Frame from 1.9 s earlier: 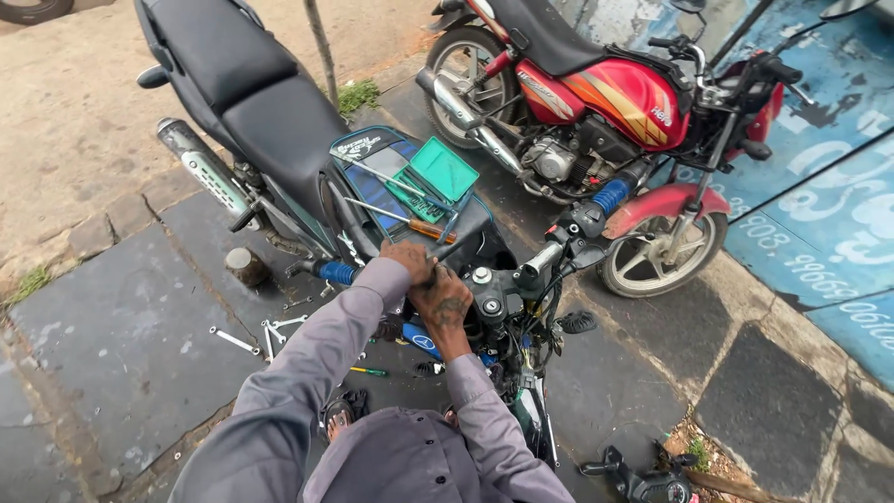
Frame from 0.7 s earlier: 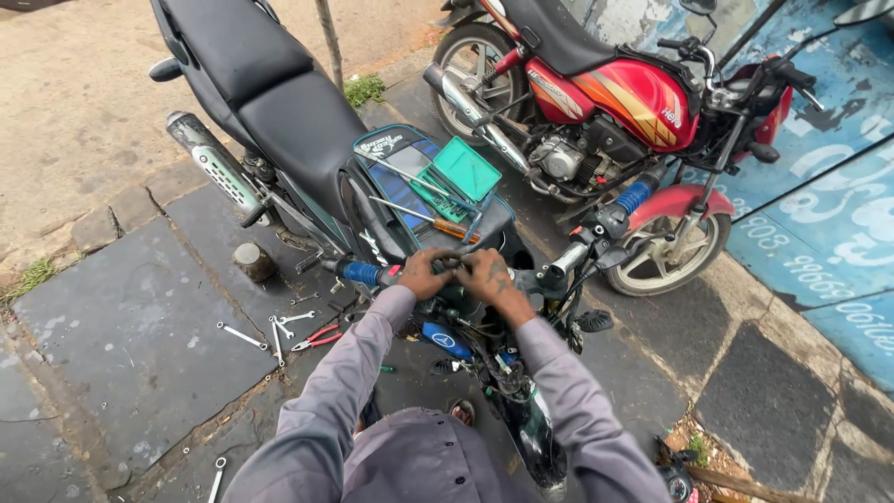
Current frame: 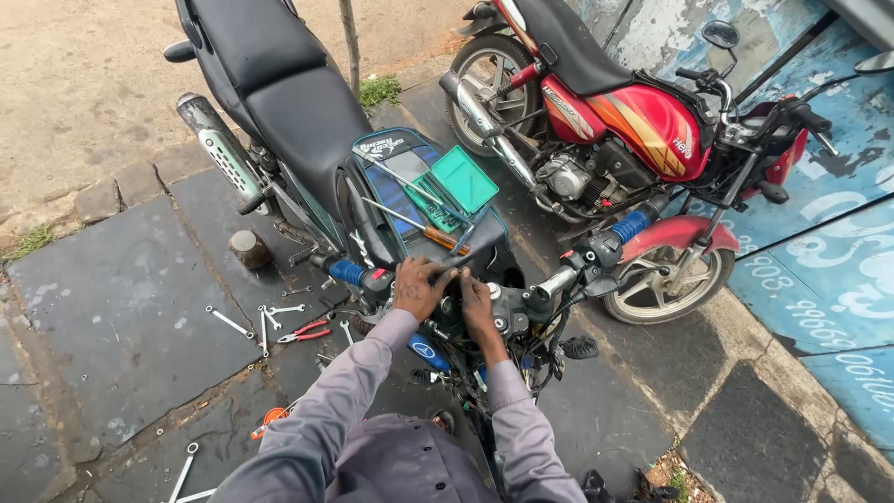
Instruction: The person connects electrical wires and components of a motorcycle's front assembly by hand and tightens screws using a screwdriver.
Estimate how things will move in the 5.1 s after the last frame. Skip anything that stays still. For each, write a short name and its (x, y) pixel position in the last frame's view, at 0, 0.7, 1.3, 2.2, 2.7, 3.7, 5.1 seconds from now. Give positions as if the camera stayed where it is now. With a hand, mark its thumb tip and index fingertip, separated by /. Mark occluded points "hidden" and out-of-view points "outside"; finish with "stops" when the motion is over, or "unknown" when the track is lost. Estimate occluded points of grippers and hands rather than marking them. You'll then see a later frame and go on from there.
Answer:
left hand: (456, 274)/(448, 270) (455, 276)/(446, 273) (453, 270)/(453, 253) (448, 275)/(455, 260) (447, 275)/(468, 260) (449, 276)/(425, 285) (435, 279)/(446, 266)
right hand: (467, 273)/(448, 279) (467, 269)/(455, 283) (459, 254)/(449, 272) (443, 288)/(449, 283) (444, 285)/(446, 280) stops

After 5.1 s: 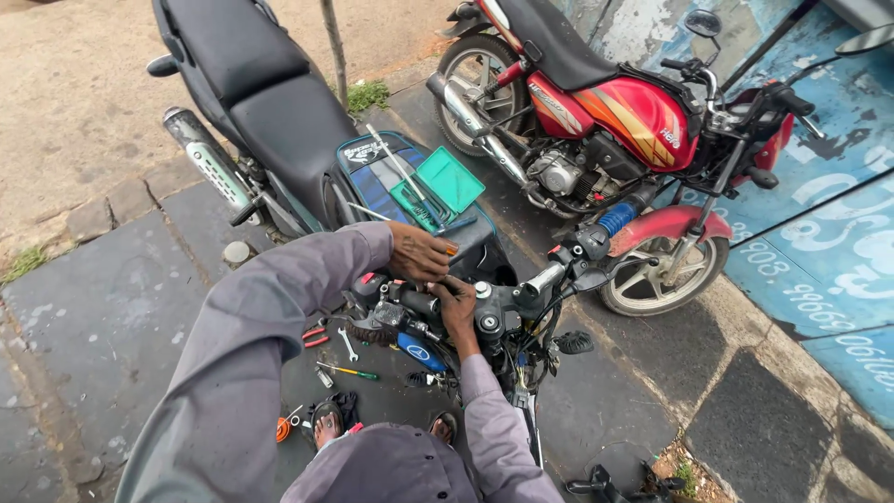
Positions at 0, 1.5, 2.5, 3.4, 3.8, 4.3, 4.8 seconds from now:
metal hex key: (432, 284) (452, 271) (447, 274) (445, 279) (438, 276) stops
left hand: (421, 283)/(431, 270) (456, 264)/(444, 273) (449, 268)/(437, 271) (442, 271)/(443, 257) (436, 279)/(443, 257) stops

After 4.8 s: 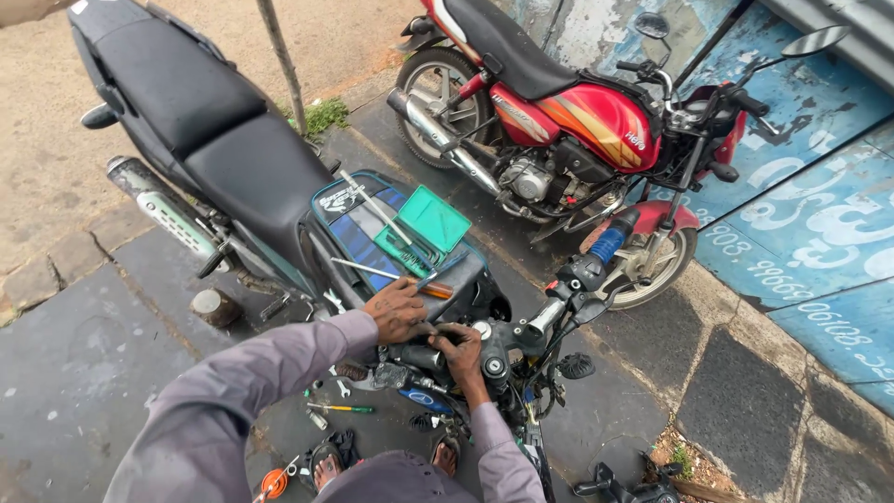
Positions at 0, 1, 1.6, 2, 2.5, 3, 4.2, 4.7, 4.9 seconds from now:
metal hex key: (427, 328) (436, 329) (438, 328) (434, 334) (428, 325) (422, 329) (430, 328) (432, 332) (434, 345)
left hand: (430, 331)/(413, 321) (436, 327)/(426, 345) (420, 329)/(429, 323) (438, 305)/(421, 308) (424, 327)/(440, 308) (425, 333)/(430, 311) (434, 328)/(416, 329) (431, 332)/(417, 340) (426, 338)/(420, 337)
right hand: (433, 338)/(433, 332) (433, 324)/(429, 328) (432, 334)/(428, 330) (428, 337)/(427, 333) (426, 340)/(426, 331) (423, 341)/(422, 333) (432, 331)/(429, 327) (430, 335)/(435, 322) (412, 366)/(437, 334)

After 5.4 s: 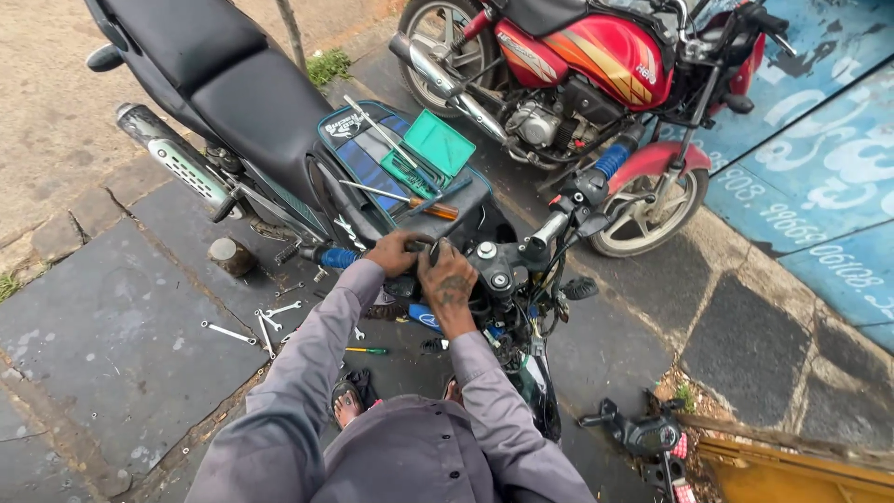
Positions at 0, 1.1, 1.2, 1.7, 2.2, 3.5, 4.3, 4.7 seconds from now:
metal hex key: (423, 247) (431, 245) (432, 242) (432, 231) (432, 227) (429, 232) hidden hidden
left hand: (420, 254)/(429, 242) (439, 251)/(435, 239) (438, 248)/(435, 237) (440, 247)/(428, 221) (440, 246)/(445, 200) (429, 239)/(417, 226) (437, 240)/(430, 242) (442, 245)/(438, 241)
right hand: (424, 249)/(441, 240) (449, 243)/(444, 241) (450, 238)/(443, 243) (446, 215)/(436, 237) (441, 214)/(433, 234) (427, 243)/(430, 237) (423, 253)/(447, 238) (420, 258)/(452, 238)

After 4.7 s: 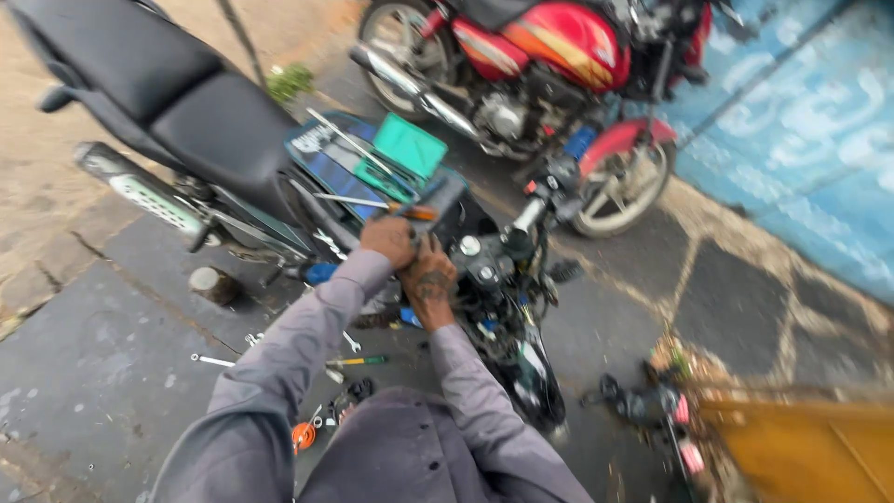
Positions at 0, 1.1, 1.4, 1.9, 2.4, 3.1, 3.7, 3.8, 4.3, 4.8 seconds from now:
metal hex key: hidden (425, 255) (422, 256) (427, 245) (417, 221) (416, 250) (416, 248) (418, 244) (417, 243) (406, 247)
left hand: (415, 241)/(411, 238) (423, 255)/(418, 241) (424, 271)/(418, 244) (438, 244)/(418, 245) (411, 234)/(409, 215) (407, 247)/(419, 233) (414, 248)/(402, 239) (420, 247)/(398, 248) (419, 240)/(398, 250) (411, 246)/(392, 257)
right hand: (396, 257)/(424, 232) (420, 259)/(430, 239) (423, 263)/(427, 247) (431, 244)/(425, 238) (416, 222)/(416, 221) (412, 255)/(425, 243) (417, 254)/(420, 242) (419, 254)/(420, 240) (412, 262)/(418, 247) (403, 260)/(414, 252)

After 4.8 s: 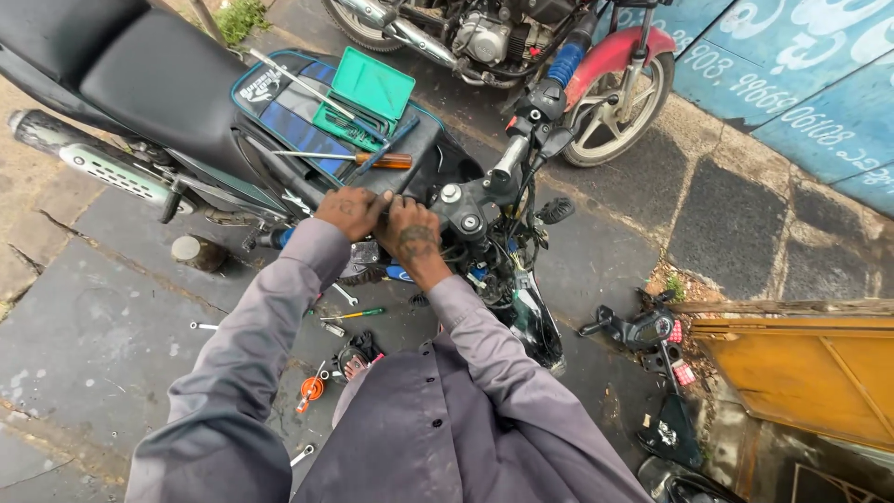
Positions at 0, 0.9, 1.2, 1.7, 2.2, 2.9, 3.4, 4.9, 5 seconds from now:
metal hex key: (386, 200) (383, 193) (390, 197) (395, 199) (390, 194) (383, 189) (383, 187) (408, 201) (407, 205)
left hand: (390, 198)/(372, 212) (384, 204)/(386, 188) (384, 208)/(388, 190) (407, 213)/(387, 191) (398, 159)/(376, 172) (376, 185)/(384, 171) (383, 197)/(379, 178) (394, 212)/(395, 207) (394, 215)/(395, 211)
right hand: (384, 214)/(395, 204) (389, 206)/(393, 196) (392, 204)/(392, 190) (394, 199)/(398, 189) (387, 157)/(381, 172) (396, 196)/(388, 192) (396, 197)/(387, 191) (422, 197)/(418, 192) (421, 201)/(419, 196)

